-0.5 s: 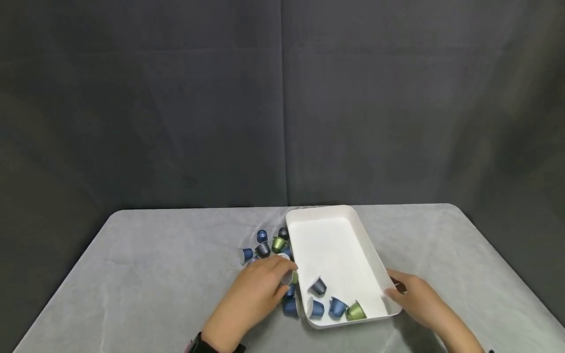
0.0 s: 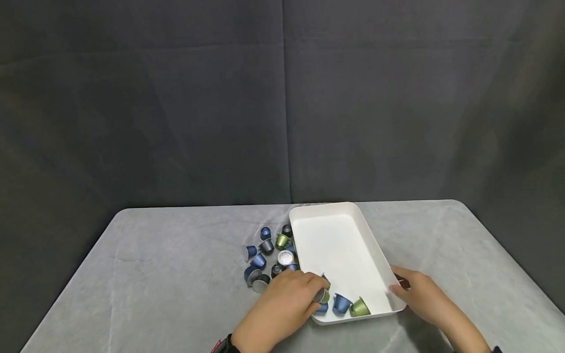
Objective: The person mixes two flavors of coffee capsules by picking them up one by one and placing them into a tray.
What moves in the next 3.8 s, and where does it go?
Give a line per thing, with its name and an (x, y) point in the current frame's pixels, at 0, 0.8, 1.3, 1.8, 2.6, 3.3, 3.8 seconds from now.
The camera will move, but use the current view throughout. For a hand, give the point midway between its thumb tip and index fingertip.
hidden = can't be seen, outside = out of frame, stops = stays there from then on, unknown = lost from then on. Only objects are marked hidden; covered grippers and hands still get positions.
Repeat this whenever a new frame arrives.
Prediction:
green coffee capsule: (322, 295) (321, 308) stops
left hand: (321, 288) (325, 296) (320, 287) (287, 264) (250, 263) (260, 271) (255, 270)

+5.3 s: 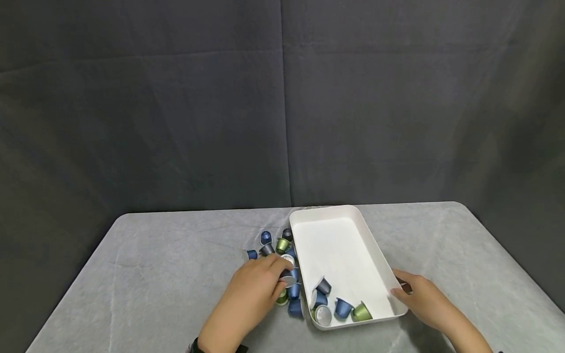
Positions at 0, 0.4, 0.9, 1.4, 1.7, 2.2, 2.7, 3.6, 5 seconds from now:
blue coffee capsule: (287, 278) (313, 298) (320, 306) (321, 308) (321, 307) (339, 308) stops
left hand: (291, 271) (315, 286) (322, 297) (322, 297) (320, 295) (315, 290) (291, 277) (267, 277) (270, 280)

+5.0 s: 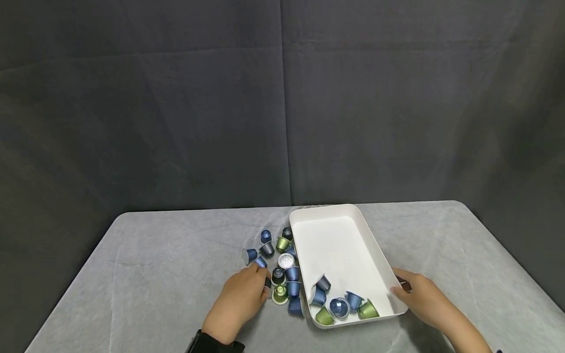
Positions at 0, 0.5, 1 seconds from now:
dark gray coffee capsule: (267, 284) (267, 274) (282, 269)
left hand: (269, 279) (272, 269) (287, 262)

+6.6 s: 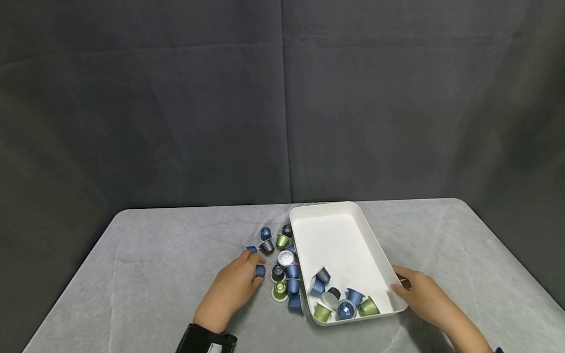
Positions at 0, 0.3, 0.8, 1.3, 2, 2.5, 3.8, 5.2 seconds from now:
blue coffee capsule: (260, 271) (264, 268) (278, 268) (297, 275) (324, 298) (323, 300) (317, 296) (317, 296)
left hand: (266, 265) (270, 261) (282, 264) (300, 269) (324, 290) (324, 290) (300, 260) (256, 253)

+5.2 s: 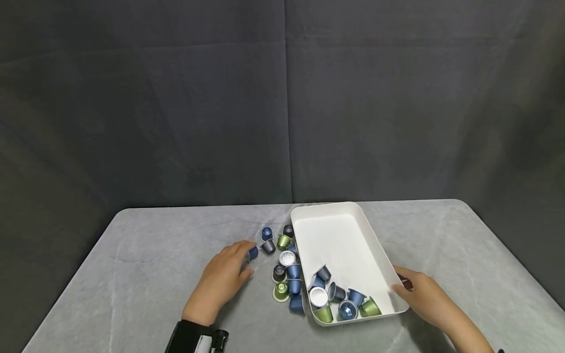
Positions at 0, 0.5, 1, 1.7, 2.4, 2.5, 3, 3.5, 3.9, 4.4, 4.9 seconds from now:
blue coffee capsule: (252, 253) (251, 259) (254, 265) (254, 268) (254, 264) (254, 264) (252, 258) (275, 266) (294, 270) (315, 287) (326, 297)
left hand: (257, 253) (257, 256) (262, 260) (262, 263) (262, 260) (262, 260) (261, 253) (281, 259) (296, 264) (316, 278) (326, 292)

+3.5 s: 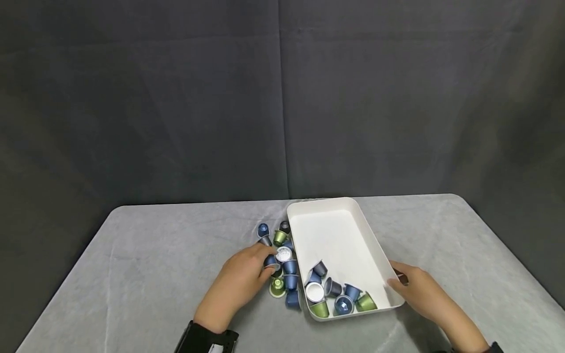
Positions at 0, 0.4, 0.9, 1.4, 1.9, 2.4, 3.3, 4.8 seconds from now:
blue coffee capsule: (271, 262) (290, 266) (311, 283) (322, 292) (323, 293) (328, 291) stops
left hand: (278, 255) (292, 260) (313, 274) (323, 288) (321, 283) (318, 278) (306, 271) (266, 239)

